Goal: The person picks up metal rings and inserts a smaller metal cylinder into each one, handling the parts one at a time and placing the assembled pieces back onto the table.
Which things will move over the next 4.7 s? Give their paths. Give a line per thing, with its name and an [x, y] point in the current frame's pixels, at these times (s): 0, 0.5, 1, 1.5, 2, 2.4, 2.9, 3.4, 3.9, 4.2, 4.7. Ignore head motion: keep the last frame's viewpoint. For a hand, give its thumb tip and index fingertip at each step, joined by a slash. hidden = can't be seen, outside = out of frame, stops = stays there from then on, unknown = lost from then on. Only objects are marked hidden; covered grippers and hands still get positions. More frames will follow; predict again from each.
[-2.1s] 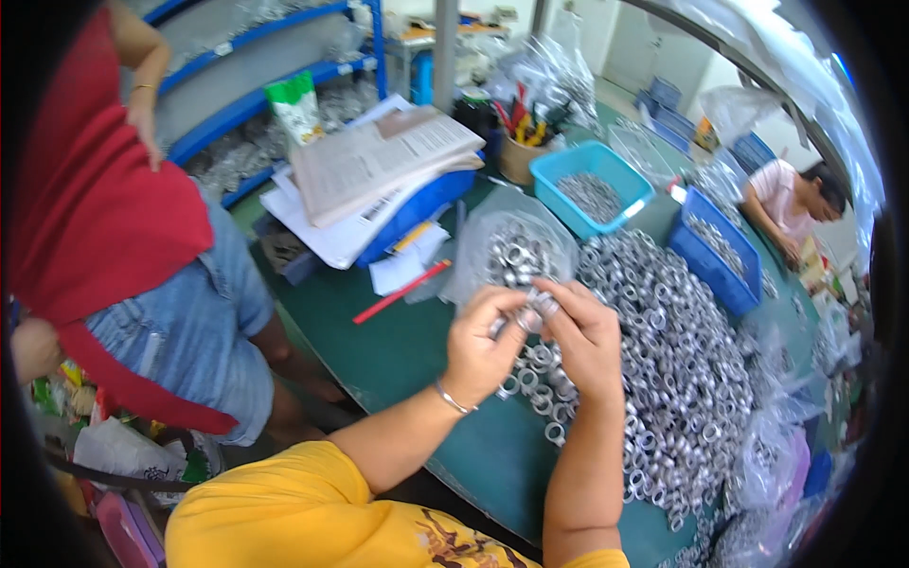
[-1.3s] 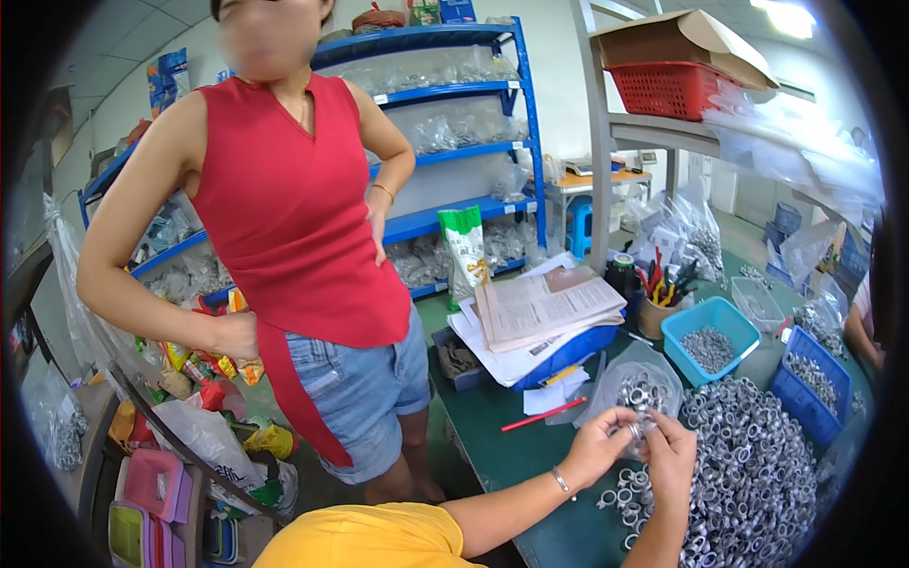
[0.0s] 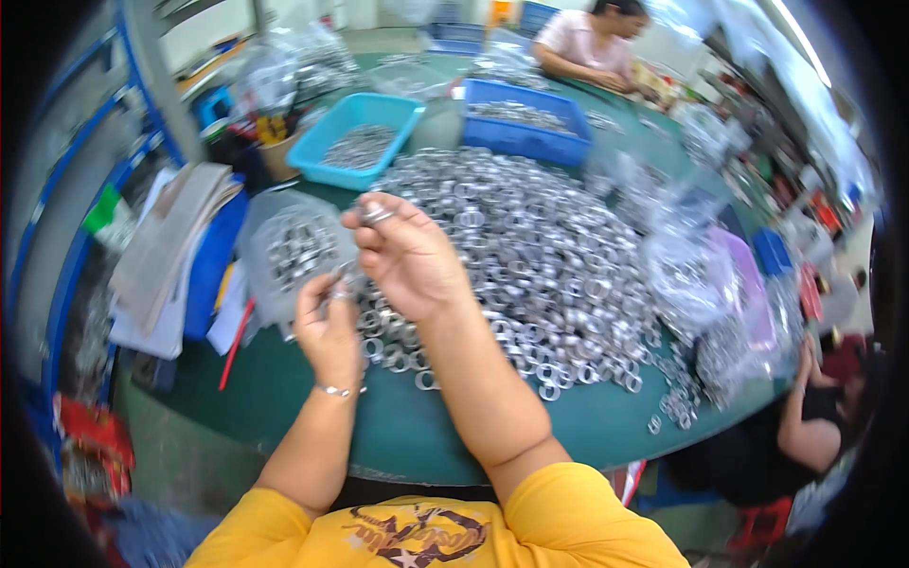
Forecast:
silver metal ring: [374, 213] [612, 215] hidden hidden hidden hidden hidden hidden hidden hidden hidden
silver metal ring: [341, 288] [373, 309] [383, 306] [418, 346] [593, 255] hidden hidden hidden hidden hidden hidden
silver metal ring: hidden [352, 322] [359, 322] [385, 337] [415, 354] [562, 483] hidden hidden hidden hidden [456, 404]
left hand: [341, 284]/[336, 276] [373, 304]/[367, 297] [380, 306]/[375, 299] [439, 341]/[433, 331] [460, 356]/[457, 350] [605, 532]/[624, 502] [568, 512]/[564, 494] outside/[594, 557] outside outside/[525, 565] [486, 405]/[482, 397]
right hand: [384, 208]/[373, 198] [612, 213]/[611, 203] [663, 176]/[666, 168] [435, 317]/[416, 334] [613, 221]/[601, 233] [696, 255]/[702, 250] [708, 229]/[710, 223] [697, 228]/[700, 213] [683, 253]/[688, 239] [626, 308]/[629, 295] [560, 260]/[564, 252]

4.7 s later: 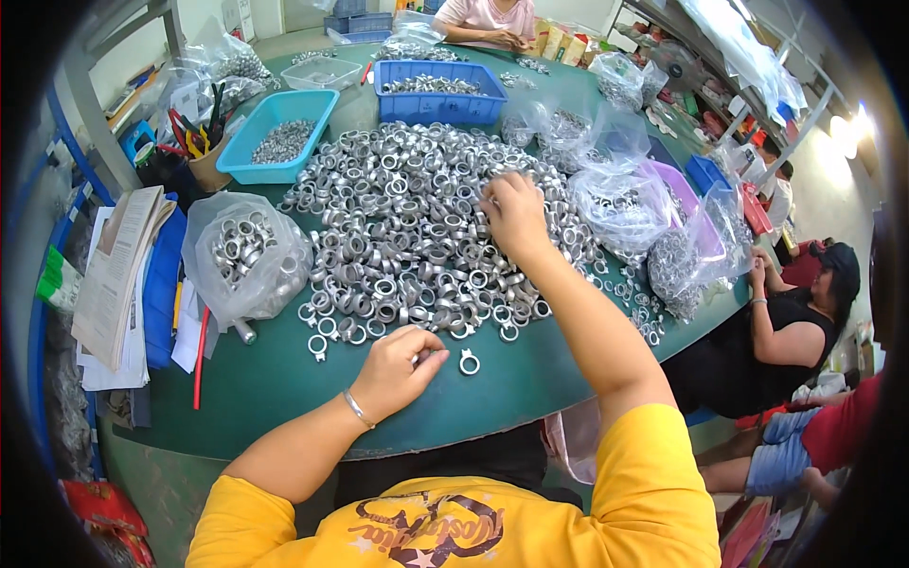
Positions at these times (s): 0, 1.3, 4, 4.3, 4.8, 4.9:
silver metal ring: [416, 361] [398, 358] hidden hidden hidden hidden
left hand: [446, 355]/[440, 348] [431, 352]/[421, 355] [481, 353]/[478, 359] [475, 372]/[472, 374] outside outside
right hand: [485, 206]/[486, 198] [472, 338]/[469, 330] unknown

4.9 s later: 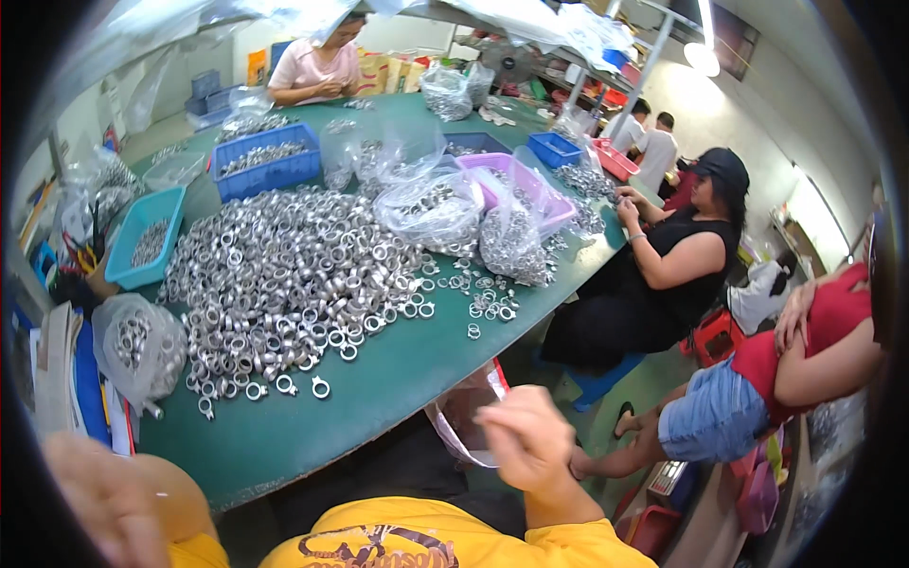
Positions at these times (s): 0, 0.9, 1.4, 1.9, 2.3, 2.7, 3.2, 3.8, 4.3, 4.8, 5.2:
silver metal ring: hidden [278, 454] [280, 454] [280, 455] [274, 458] [272, 458] [279, 463] [323, 408] [337, 406] [350, 380] [340, 398]
left hand: [139, 526]/[141, 518] [293, 436]/[290, 431] [294, 436]/[292, 431] [293, 441]/[292, 436] [285, 441]/[285, 438] [285, 441]/[283, 433] [288, 447]/[287, 442] [328, 420]/[313, 379] [329, 410]/[324, 396] [325, 406]/[321, 398] [334, 410]/[336, 406]

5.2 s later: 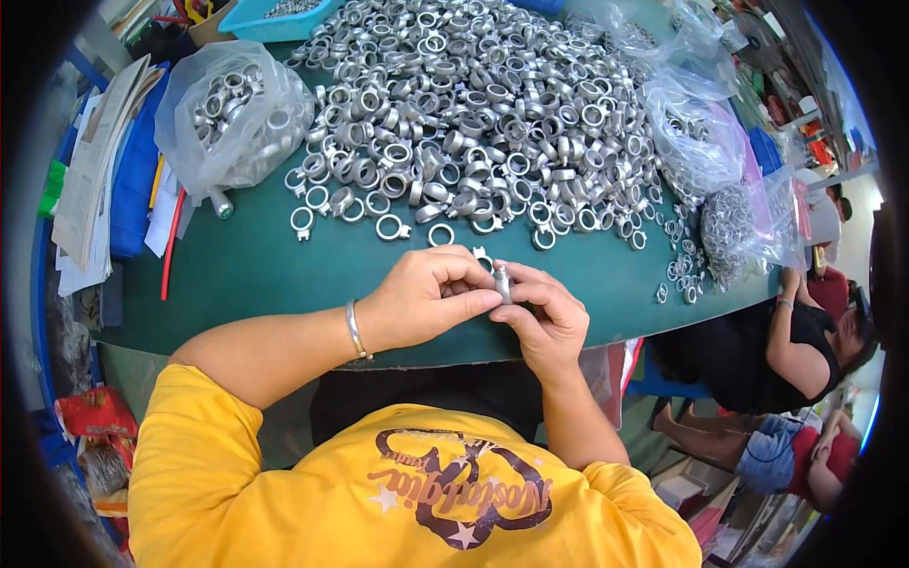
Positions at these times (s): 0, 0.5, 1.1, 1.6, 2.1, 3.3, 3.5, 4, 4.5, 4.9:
silver metal ring: [503, 285] [504, 290] [511, 289] [510, 284] [483, 306] [429, 300] [424, 310] [421, 331] [427, 304] [410, 285]
silver metal ring: [483, 261] [483, 261] [483, 261] [483, 261] [483, 261] [474, 300] [474, 308] [494, 310] [431, 302] [420, 282]
silver metal ring: [442, 236] [442, 236] [442, 236] [442, 236] [442, 236] [442, 236] [442, 236] [442, 236] [456, 241] [459, 280]
left hand: [489, 299]/[490, 292] [485, 306]/[490, 297] [488, 308]/[493, 285] [481, 292]/[486, 267] [475, 280]/[497, 289] [458, 317]/[461, 310] [459, 323]/[463, 315] [446, 302]/[456, 309] [460, 311]/[459, 313] [453, 288]/[458, 285]
right hand: [493, 308]/[507, 293] [524, 287]/[511, 268] [504, 303]/[523, 277] [507, 304]/[537, 272] [497, 325]/[516, 313] [480, 313]/[476, 299] [489, 316]/[481, 309] [493, 332]/[523, 301] [471, 266]/[469, 246] [472, 304]/[477, 284]

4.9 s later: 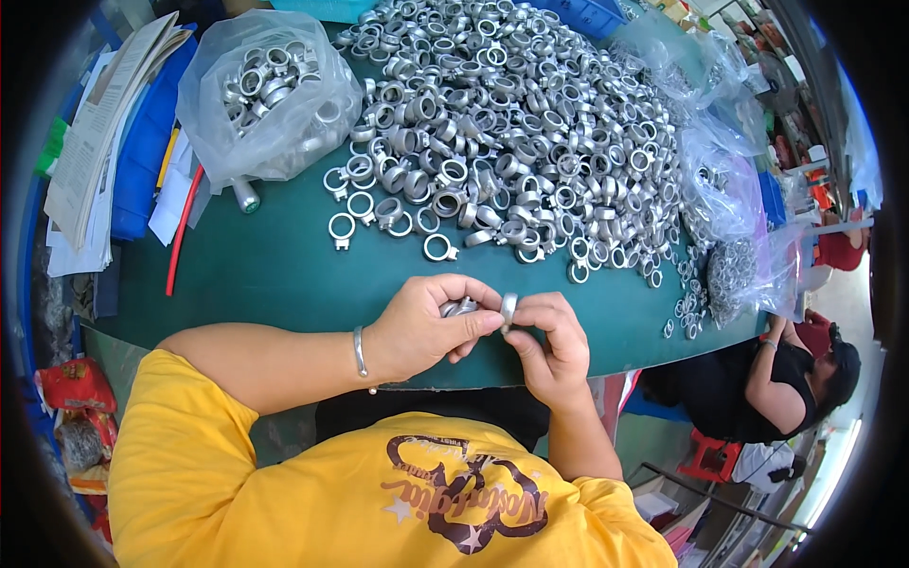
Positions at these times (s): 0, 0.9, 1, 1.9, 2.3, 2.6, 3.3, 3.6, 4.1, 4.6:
silver metal ring: [453, 308] [455, 312] [455, 312] [452, 296] [470, 321] [499, 329] [502, 309] [502, 313] [461, 291] [447, 281]
silver metal ring: [464, 307] [463, 314] [464, 314] [462, 294] [481, 321] [518, 327] [531, 300] [532, 306] [482, 281] [464, 276]
silver metal ring: [508, 311] [506, 318] [506, 318] [459, 294] [474, 321] [504, 328] [511, 306] [511, 312] [469, 287] [452, 280]
silver metal ring: hidden hidden hidden [525, 254] [515, 293] [542, 298] [552, 308] [551, 307] [521, 301] [553, 272]
left hand: [498, 317]/[499, 312] [498, 337]/[502, 297] [497, 338]/[502, 302] [490, 305]/[490, 299] [501, 278]/[506, 282] [526, 280]/[533, 289] [541, 305]/[542, 293] [539, 310]/[545, 295] [504, 302]/[503, 297] [484, 287]/[477, 286]
right hand: [509, 331]/[520, 314] [512, 332]/[558, 290] [513, 334]/[557, 293] [519, 275]/[532, 268] [505, 315]/[538, 302] [536, 318]/[577, 306] [553, 318]/[564, 300] [549, 321]/[565, 304] [528, 313]/[541, 295] [558, 270]/[565, 255]

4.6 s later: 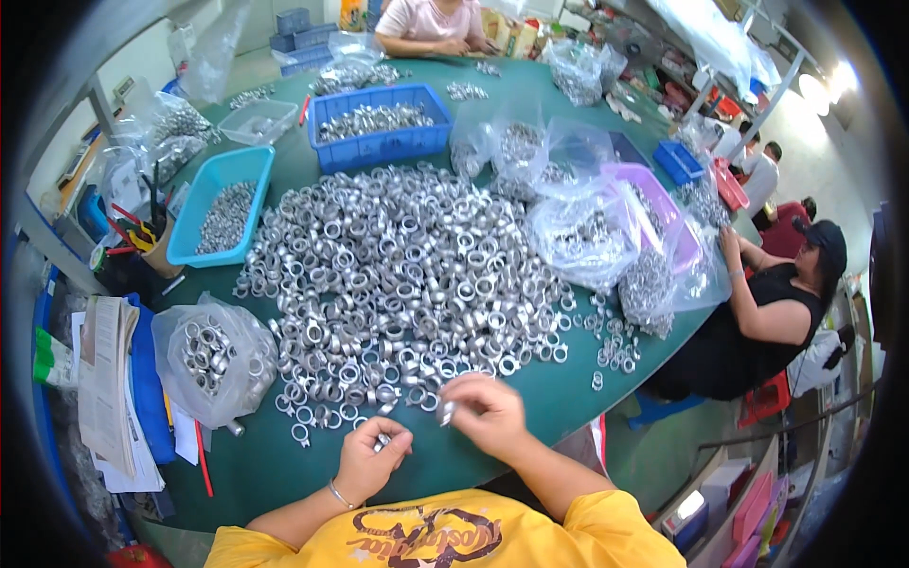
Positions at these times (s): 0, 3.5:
left hand: [407, 437]/[404, 436] [414, 422]/[404, 393]
right hand: [451, 407]/[448, 398] outside

